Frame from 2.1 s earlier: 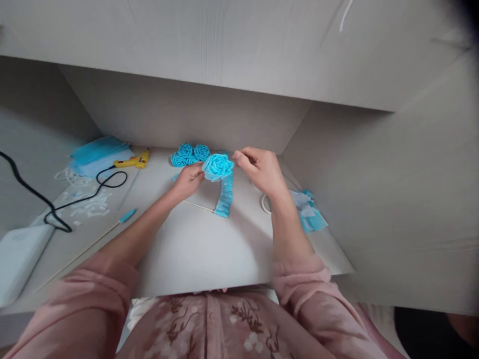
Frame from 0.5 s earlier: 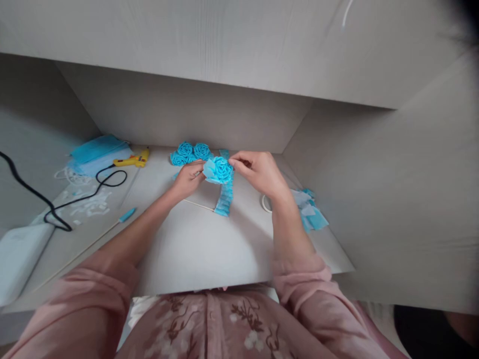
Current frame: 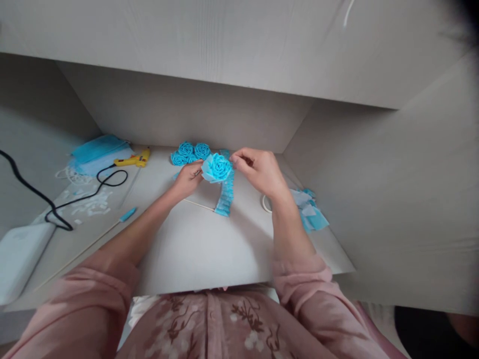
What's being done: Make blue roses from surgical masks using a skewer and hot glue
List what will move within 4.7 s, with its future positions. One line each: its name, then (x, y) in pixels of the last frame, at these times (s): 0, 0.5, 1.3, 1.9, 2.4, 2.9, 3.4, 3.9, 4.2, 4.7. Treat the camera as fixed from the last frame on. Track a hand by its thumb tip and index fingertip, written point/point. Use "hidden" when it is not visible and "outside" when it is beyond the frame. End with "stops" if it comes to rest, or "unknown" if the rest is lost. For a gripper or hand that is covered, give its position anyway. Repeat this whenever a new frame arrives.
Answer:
right hand: (235, 158)/(230, 164) (232, 160)/(229, 166) (233, 158)/(227, 162) (230, 160)/(229, 165) (229, 160)/(223, 155) (231, 160)/(222, 149) (237, 159)/(224, 146) (233, 164)/(220, 151) stops

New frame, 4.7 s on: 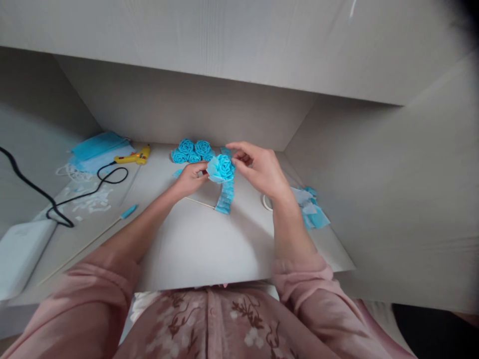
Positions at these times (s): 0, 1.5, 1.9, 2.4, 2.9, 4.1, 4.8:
blue mask rose on a skewer: (221, 168) (218, 167) (217, 171) (219, 167) (218, 168) (215, 161) (206, 147)
left hand: (218, 173)/(214, 178) (215, 172)/(211, 179) (218, 173)/(213, 181) (216, 170)/(212, 177) (213, 171)/(210, 179) (213, 168)/(213, 173) (210, 160)/(206, 165)
right hand: (234, 161)/(222, 149) (235, 163)/(221, 150) (227, 167)/(214, 154) (235, 160)/(219, 147) (230, 167)/(218, 167) (207, 180)/(209, 130) (221, 155)/(225, 149)

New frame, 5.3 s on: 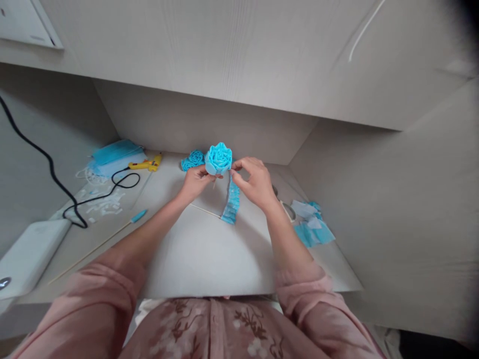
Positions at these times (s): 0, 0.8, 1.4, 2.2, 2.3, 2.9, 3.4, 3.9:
blue mask rose on a skewer: (219, 160) (224, 168) (210, 155) (197, 141) (183, 125) (196, 106) (206, 120) (206, 124)
left hand: (221, 174)/(216, 177) (224, 178)/(219, 179) (215, 169)/(211, 171) (203, 160)/(199, 160) (191, 145)/(189, 147) (202, 124)/(200, 125) (206, 140)/(205, 139) (207, 140)/(205, 141)
right hand: (232, 171)/(230, 174) (215, 180)/(226, 142) (222, 181)/(222, 164) (224, 202)/(218, 199) (231, 208)/(224, 208) (235, 213)/(229, 213) stops

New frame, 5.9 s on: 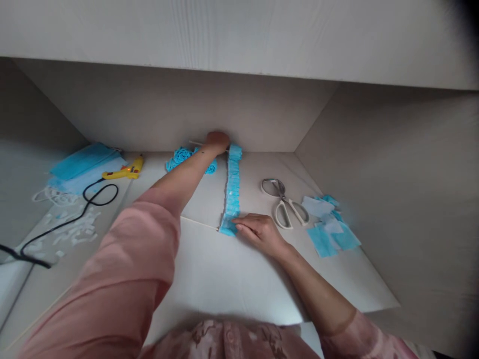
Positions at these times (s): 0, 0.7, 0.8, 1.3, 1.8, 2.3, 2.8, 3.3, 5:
blue mask rose on a skewer: (236, 153) (215, 120) (217, 120) (208, 104) (189, 103) (189, 112) (189, 110) (187, 110) (229, 155)
pleated blue mask strip: (234, 190) (219, 176) (220, 177) (220, 180) (227, 183) (226, 182) (232, 181) stops
left hand: (230, 149)/(230, 148) (199, 125)/(202, 132) (201, 125)/(204, 132) (198, 116)/(200, 124) (191, 120)/(193, 122) (193, 126)/(195, 129) (193, 127)/(196, 129) (194, 129)/(196, 128) (225, 156)/(223, 149)
right hand: (236, 226)/(229, 224) (243, 182)/(238, 180) (239, 160)/(238, 154) (237, 132)/(236, 127) (252, 153)/(254, 147) (251, 148)/(248, 145) (245, 148)/(253, 136) (243, 150)/(249, 139) (261, 148)/(257, 147)

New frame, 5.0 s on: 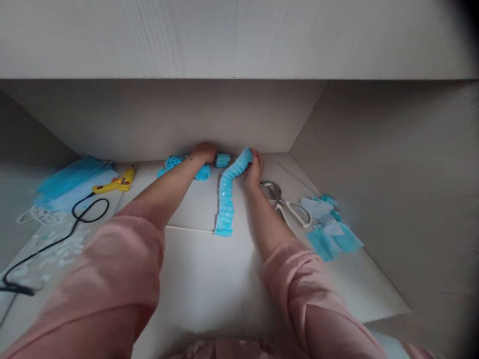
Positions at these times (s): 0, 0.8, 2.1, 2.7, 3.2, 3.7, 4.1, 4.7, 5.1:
blue mask rose on a skewer: (222, 161) (179, 122) (173, 118) (172, 119) (171, 119) (176, 118) (169, 119) (172, 118) (178, 117)
left hand: (219, 161)/(215, 155) (182, 134)/(182, 136) (178, 131)/(182, 132) (179, 131)/(180, 132) (180, 134)/(179, 134) (183, 136)/(183, 135) (181, 137)/(181, 135) (183, 135)/(183, 136) (185, 136)/(186, 136)
right hand: (254, 152)/(250, 151) (246, 152)/(244, 151) stops

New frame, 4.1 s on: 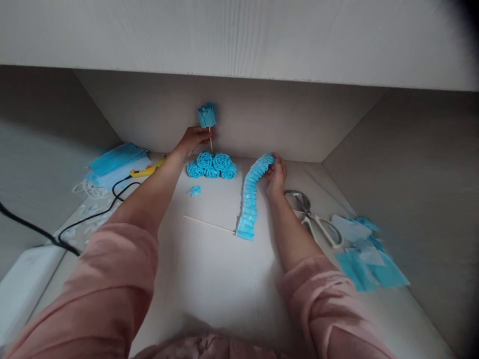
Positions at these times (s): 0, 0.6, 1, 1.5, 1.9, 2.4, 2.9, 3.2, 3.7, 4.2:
pleated blue mask strip: (250, 191) (249, 192) (250, 191) (250, 191) (250, 191) (250, 192) (249, 189) (251, 191) (252, 201) (246, 205)
left hand: (213, 134)/(213, 132) (215, 132)/(215, 133) (217, 133)/(218, 133) (217, 136)/(216, 134) (213, 135)/(214, 135) (214, 138)/(214, 134) (180, 128)/(188, 121) (240, 146)/(243, 144) (258, 163)/(253, 161) (250, 158)/(250, 158)
right hand: (277, 157)/(272, 156) (276, 156)/(273, 155) (276, 157)/(272, 154) (276, 157)/(272, 155) (277, 157)/(272, 155) (276, 157)/(272, 156) (279, 154)/(273, 151) (286, 146)/(265, 142) (293, 165)/(266, 156) (266, 183)/(263, 173)

